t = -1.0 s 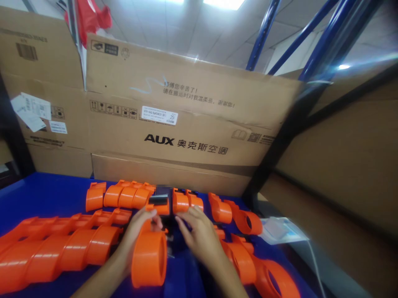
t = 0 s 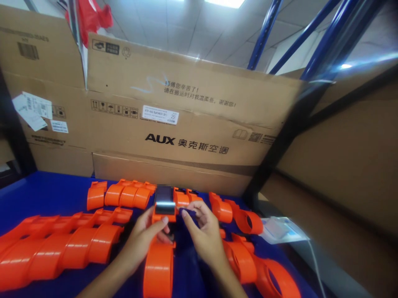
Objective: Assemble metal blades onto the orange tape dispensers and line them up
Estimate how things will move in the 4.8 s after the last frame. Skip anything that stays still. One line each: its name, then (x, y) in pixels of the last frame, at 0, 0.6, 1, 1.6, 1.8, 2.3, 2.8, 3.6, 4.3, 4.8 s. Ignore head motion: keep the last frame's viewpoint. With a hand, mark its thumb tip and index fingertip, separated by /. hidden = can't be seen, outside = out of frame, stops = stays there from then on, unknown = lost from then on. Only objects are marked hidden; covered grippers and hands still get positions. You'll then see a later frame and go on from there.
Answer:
orange tape dispenser: (159, 255) (159, 257) (159, 258) (161, 256) (161, 256) (161, 255) (161, 256) (159, 265) (159, 267) (154, 260)
small blue side plate: (189, 211) (191, 215) (188, 212) (185, 211) (185, 210) (177, 220) (175, 219) (179, 235) (170, 222) (157, 212)
left hand: (167, 216)/(167, 212) (168, 216)/(168, 215) (168, 216)/(168, 214) (169, 216)/(169, 213) (168, 215)/(169, 212) (168, 214)/(168, 214) (168, 216)/(168, 214) (174, 226)/(172, 204) (177, 228)/(179, 213) unknown
right hand: (183, 210)/(185, 209) (189, 206)/(188, 213) (184, 207)/(184, 206) (186, 208)/(188, 207) (185, 208)/(189, 210) (179, 217)/(183, 223) (177, 221)/(181, 228) (187, 215)/(180, 202) (175, 217)/(181, 217) (179, 265)/(181, 252)

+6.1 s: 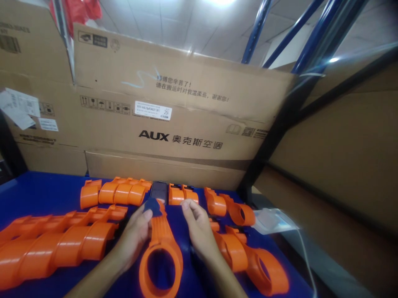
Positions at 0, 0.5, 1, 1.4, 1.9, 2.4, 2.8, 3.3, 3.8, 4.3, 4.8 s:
orange tape dispenser: (160, 250) (169, 234) (169, 230) (170, 230) (160, 224) (156, 211) (154, 210) (151, 210) (171, 244) (155, 206) (214, 181)
small blue side plate: (152, 207) (152, 208) (154, 211) (155, 213) (151, 226) hidden hidden hidden hidden hidden hidden
large blue plastic block: (190, 257) (176, 207) (177, 212) (177, 212) (177, 222) (172, 227) (170, 227) (170, 227) (173, 220) (174, 241) (176, 272)
left hand: (153, 209)/(161, 198) (154, 210)/(155, 194) (157, 212)/(154, 195) (157, 214)/(152, 193) (151, 227)/(150, 194) (158, 218)/(154, 198) (158, 219)/(153, 205) (154, 217)/(151, 198) (162, 227)/(167, 207) (141, 195)/(144, 194) (148, 203)/(152, 196)
right hand: (184, 200)/(182, 212) (182, 205)/(178, 198) (174, 218)/(174, 202) (173, 218)/(174, 203) (168, 235)/(173, 201) (167, 230)/(167, 204) (167, 229)/(168, 202) (165, 231)/(171, 199) (181, 214)/(172, 231) (164, 231)/(169, 203) (216, 183)/(228, 180)

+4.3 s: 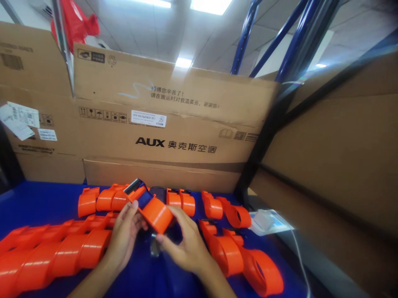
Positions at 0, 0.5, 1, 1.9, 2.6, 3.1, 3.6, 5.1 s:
orange tape dispenser: (151, 210) (207, 184) (202, 192) (199, 203) stops
orange tape dispenser: (212, 206) (212, 206) (212, 206) (214, 204) (146, 213) (135, 219) (130, 226) (140, 242)
large blue plastic block: (170, 243) (171, 269) stops
left hand: (138, 200)/(141, 199) (144, 208)/(149, 201) (145, 208)/(149, 205) (145, 207)/(150, 207) (142, 205)/(145, 200) (133, 199)/(144, 199) (134, 203)/(147, 209) (149, 205)/(156, 222)
right hand: (160, 235)/(165, 207) (210, 186)/(221, 182) (202, 189)/(209, 186) (210, 197)/(215, 197) (147, 225)/(153, 205) (161, 228)/(156, 229) (158, 239)/(156, 239) (175, 204)/(176, 200)

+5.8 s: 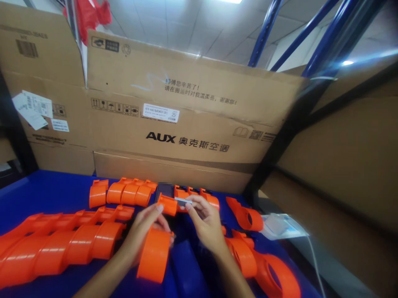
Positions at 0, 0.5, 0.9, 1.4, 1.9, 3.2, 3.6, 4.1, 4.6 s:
orange tape dispenser: (156, 244) (159, 241) (161, 244) (157, 243) (146, 230) (164, 255) (156, 249) stops
thin metal blade: (184, 201) (179, 198) (177, 198) (168, 195) (156, 188) hidden hidden hidden hidden
shiny dark metal plate: hidden hidden hidden hidden hidden (173, 206) (162, 201) stops
left hand: (163, 205)/(166, 225) (162, 203)/(165, 220) (164, 205)/(167, 218) (162, 204)/(165, 215) (150, 197)/(155, 214) (174, 219)/(174, 210) (165, 213)/(162, 211) stops
right hand: (186, 204)/(186, 200) (187, 202)/(186, 200) (186, 205)/(184, 202) (181, 209)/(174, 200) (169, 226)/(170, 223) (179, 215)/(175, 204) (189, 209)/(187, 210) (183, 222)/(188, 225) (186, 229)/(187, 228)

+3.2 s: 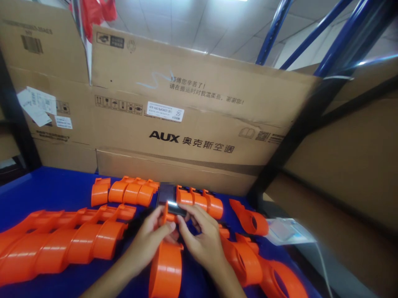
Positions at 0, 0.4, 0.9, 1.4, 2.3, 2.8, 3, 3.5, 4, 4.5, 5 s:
orange tape dispenser: (167, 258) (158, 251) (158, 251) (158, 250) (162, 251) (163, 258) (163, 259) (162, 259) (161, 260) (160, 261) (159, 262)
shiny dark metal plate: (176, 208) (165, 202) (165, 202) (165, 203) (167, 203) (170, 208) stops
small blue side plate: hidden hidden hidden hidden (183, 215) (183, 219) (182, 220) (181, 221) (181, 223) stops
left hand: (177, 222)/(177, 211) (167, 215)/(165, 212) (168, 212)/(165, 216) (168, 213)/(164, 214) (170, 212)/(169, 209) (174, 217)/(174, 210) (175, 217)/(174, 209) (176, 217)/(175, 210) (175, 217)/(175, 211) (175, 217)/(175, 213) (174, 217)/(174, 218)
right hand: (182, 217)/(179, 205) (193, 211)/(190, 212) (186, 224)/(190, 227) (188, 231)/(190, 230) (182, 216)/(187, 218) (182, 219)/(189, 228) (182, 221)/(189, 230) (181, 223)/(189, 232) (181, 222)/(189, 232) (182, 224)/(187, 234) (181, 226)/(188, 237)

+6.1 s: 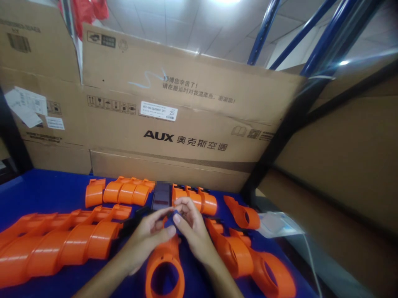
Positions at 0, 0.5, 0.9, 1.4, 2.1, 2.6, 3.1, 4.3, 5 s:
orange tape dispenser: (165, 263) (156, 253) (155, 252) (174, 265) (175, 244) (180, 231) (168, 226) (168, 229) (161, 212)
large blue plastic block: (192, 272) (192, 272) (192, 272) (188, 241) (185, 208) (185, 210) (182, 219) (183, 221) (191, 232)
shiny dark metal plate: (168, 212) hidden hidden hidden hidden hidden hidden hidden (134, 191)
small blue side plate: (170, 220) (160, 206) (153, 203) (170, 227) (158, 210) (161, 209) (156, 218) (157, 221) (151, 197)
left hand: (175, 225)/(177, 206) (160, 205)/(168, 203) (152, 201)/(168, 207) (167, 224)/(169, 213) (158, 209)/(162, 203) (164, 211)/(161, 197) (158, 217)/(156, 194) (141, 203)/(153, 195) (139, 192)/(142, 203)
right hand: (176, 214)/(176, 202) (184, 206)/(185, 217) (185, 243)/(189, 245) (190, 209)/(200, 219) (188, 205)/(184, 197) (181, 214)/(180, 199) (174, 229)/(177, 200) (176, 230)/(176, 199) (172, 233)/(176, 207)

